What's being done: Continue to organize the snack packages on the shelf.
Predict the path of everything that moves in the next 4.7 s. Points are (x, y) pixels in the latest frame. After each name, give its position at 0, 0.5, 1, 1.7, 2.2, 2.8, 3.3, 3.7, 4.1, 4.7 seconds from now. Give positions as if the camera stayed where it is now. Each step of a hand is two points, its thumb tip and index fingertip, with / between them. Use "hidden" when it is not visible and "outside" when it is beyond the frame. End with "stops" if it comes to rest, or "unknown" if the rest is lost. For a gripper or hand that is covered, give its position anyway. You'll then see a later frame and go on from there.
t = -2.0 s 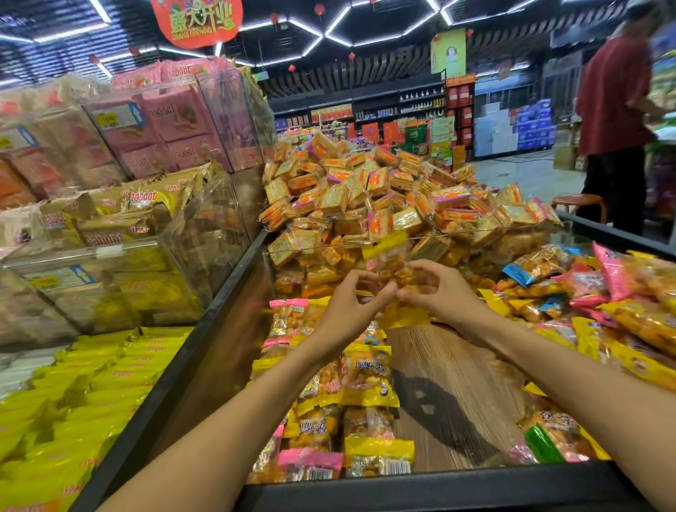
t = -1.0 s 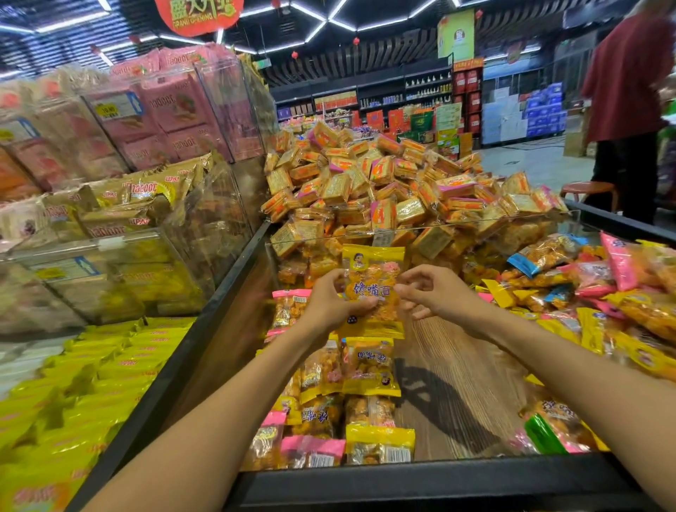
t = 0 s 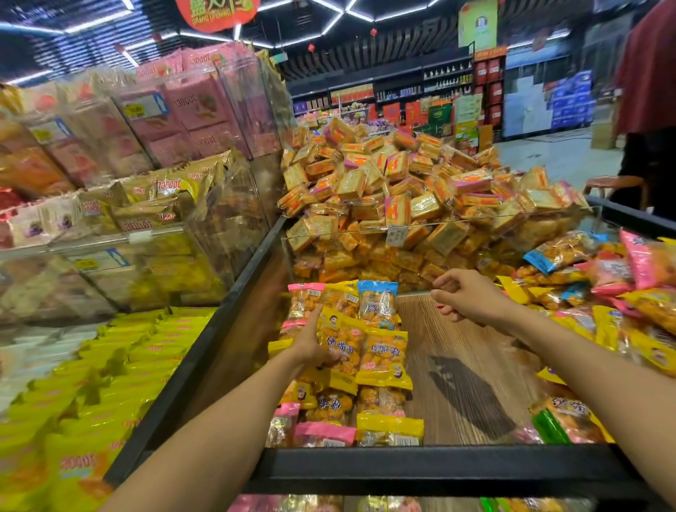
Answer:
pink snack packet: (644, 259) (644, 259) (644, 259) (644, 259) (636, 252) (432, 299) (391, 315) (385, 303) (383, 302) (377, 271)
left hand: (342, 355)/(322, 303) (339, 348)/(304, 313) (435, 277)/(413, 256) (667, 249)/(635, 256) (630, 251)/(600, 236) (421, 299)/(409, 274) (372, 294)/(367, 279) (363, 277)/(368, 281) (357, 267)/(367, 280) (382, 296)/(365, 271)
right hand: (430, 290)/(432, 285) (432, 292)/(432, 287) (535, 264)/(534, 254) outside outside (466, 278)/(470, 257) (374, 289)/(380, 305) (381, 270)/(377, 279) (387, 261)/(381, 279) (382, 303)/(371, 285)

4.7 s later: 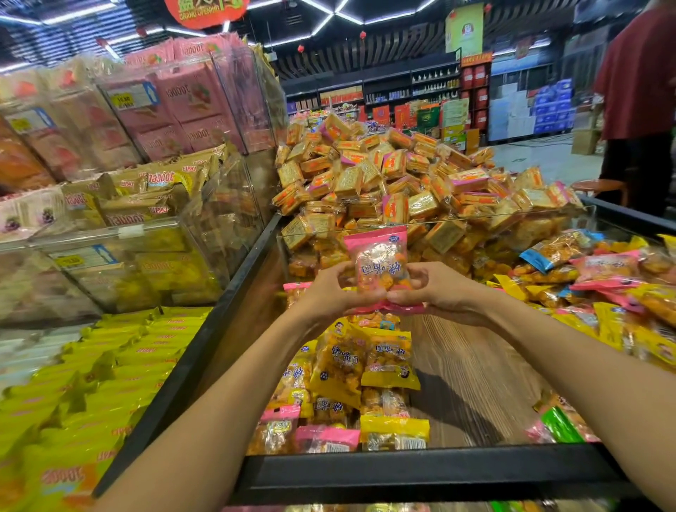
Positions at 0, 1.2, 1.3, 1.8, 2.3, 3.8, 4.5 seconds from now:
pink snack packet: (381, 268) (379, 276) (382, 278) (388, 303) (386, 364) hidden (469, 403)
yellow snack packet: outside outside outside outside outside outside (387, 282)
left hand: (389, 293)/(369, 269) (377, 276)/(380, 272) (383, 273)/(373, 265) (386, 306)/(369, 260) (385, 370)/(367, 328) outside (393, 285)/(376, 274)
right hand: (388, 301)/(375, 283) (378, 272)/(381, 263) (381, 272)/(384, 263) (396, 288)/(400, 281) (475, 274)/(474, 266) outside (479, 266)/(477, 258)

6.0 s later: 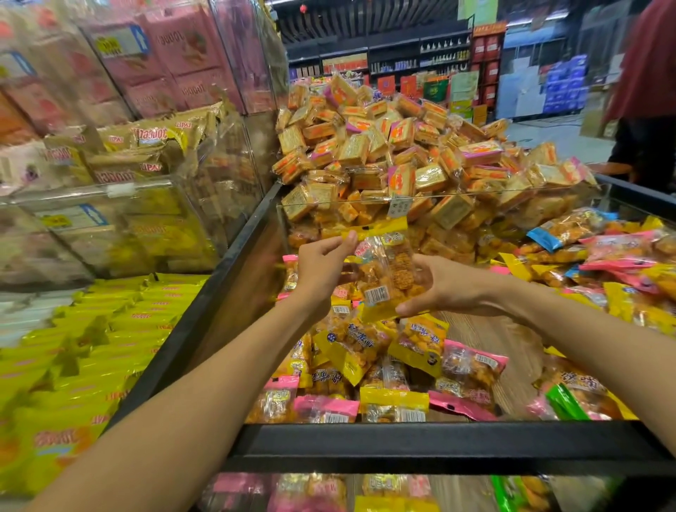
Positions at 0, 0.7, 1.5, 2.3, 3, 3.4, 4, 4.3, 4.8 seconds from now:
yellow snack packet: (386, 270) (408, 240) (387, 245) (343, 259) (286, 329) (302, 368) stops
left hand: (357, 233)/(364, 244) (382, 276)/(374, 249) (387, 243)/(387, 252) (336, 268)/(318, 224) (277, 329)/(279, 296) (296, 303)/(286, 273) (665, 230)/(639, 257) outside outside
right hand: (398, 310)/(396, 260) (405, 259)/(405, 236) (396, 241)/(405, 218) (413, 263)/(408, 251) (418, 271)/(409, 264) (440, 257)/(431, 252) outside outside outside

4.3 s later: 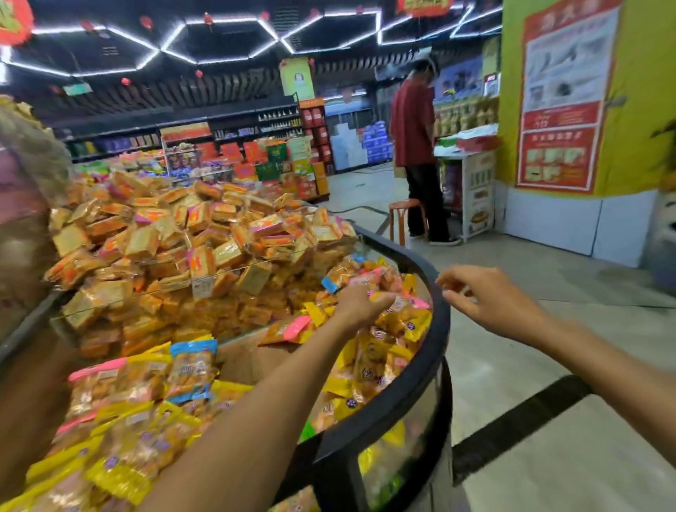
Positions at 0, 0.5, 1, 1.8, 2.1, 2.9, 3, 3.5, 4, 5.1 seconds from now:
yellow snack packet: (401, 320) (392, 295) (282, 307) (166, 382) (167, 375) (142, 354) (145, 339) (146, 336) (124, 343) (188, 443)
left hand: (394, 292)/(375, 298) (403, 307)/(368, 285) (275, 309)/(248, 286) (153, 387)/(140, 356) (134, 351)/(145, 362) (125, 341)/(134, 346) (148, 374)/(142, 345) (136, 341)/(135, 336) (131, 345)/(135, 346) (185, 433)/(171, 396)
right hand: (441, 292)/(436, 285) (456, 291)/(447, 282) (340, 300)/(334, 282) (151, 349)/(158, 356) (155, 336)/(163, 350) (162, 391)/(149, 373) (158, 383)/(155, 360) (154, 362)/(159, 329) (135, 346)/(152, 313) (232, 340)/(230, 323)

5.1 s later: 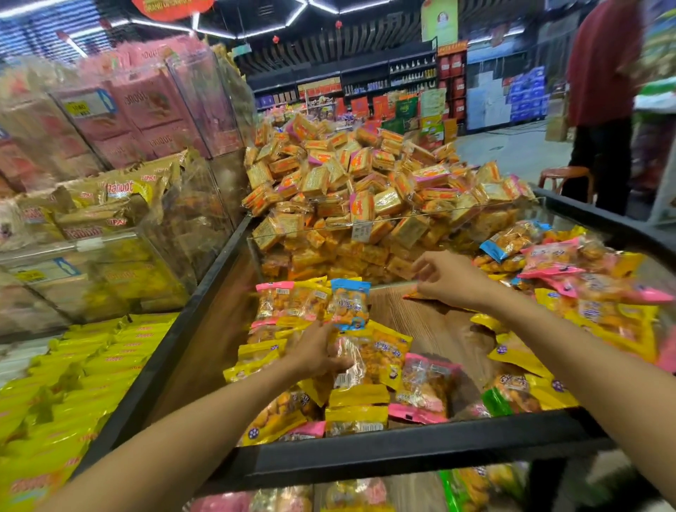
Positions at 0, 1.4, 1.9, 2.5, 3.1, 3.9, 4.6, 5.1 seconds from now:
yellow snack packet: (358, 367) hidden hidden (371, 374) stops
pink snack packet: (602, 288) (614, 279) (597, 262) (353, 312) (344, 303) (329, 297) (345, 271) (344, 270)
left hand: (356, 358)/(341, 323) (602, 287)/(596, 288) (573, 245)/(560, 232) (339, 299)/(332, 286) (317, 278)/(318, 285) (293, 265)/(301, 272) (337, 317)/(320, 278) (335, 308)/(321, 274)
right hand: (415, 285)/(410, 268) outside outside (349, 280)/(365, 263) (336, 274)/(338, 278) (344, 333)/(346, 294) (354, 317)/(359, 288) (347, 292)/(343, 277)

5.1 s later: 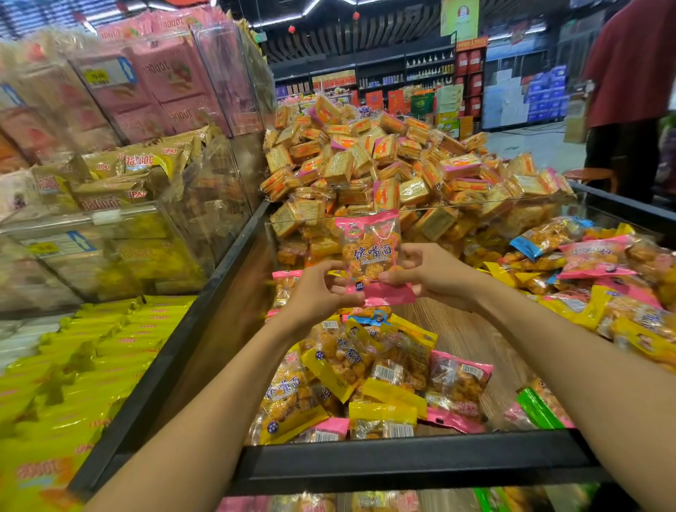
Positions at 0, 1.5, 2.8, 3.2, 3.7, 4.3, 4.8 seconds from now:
pink snack packet: (373, 259) (349, 289) (294, 292) stops
pink snack packet: (597, 255) (597, 255) (597, 255) (597, 255) (597, 255) (575, 248) (439, 256)
left hand: (365, 297)/(349, 261) (358, 292)/(327, 258) (377, 245)/(360, 235) (614, 236)/(594, 264) (613, 261)/(578, 265) (605, 258)/(544, 248) (455, 274)/(438, 258)
right hand: (379, 282)/(374, 266) (378, 277)/(384, 270) (438, 253)/(442, 247) outside outside outside (473, 226)/(474, 247)

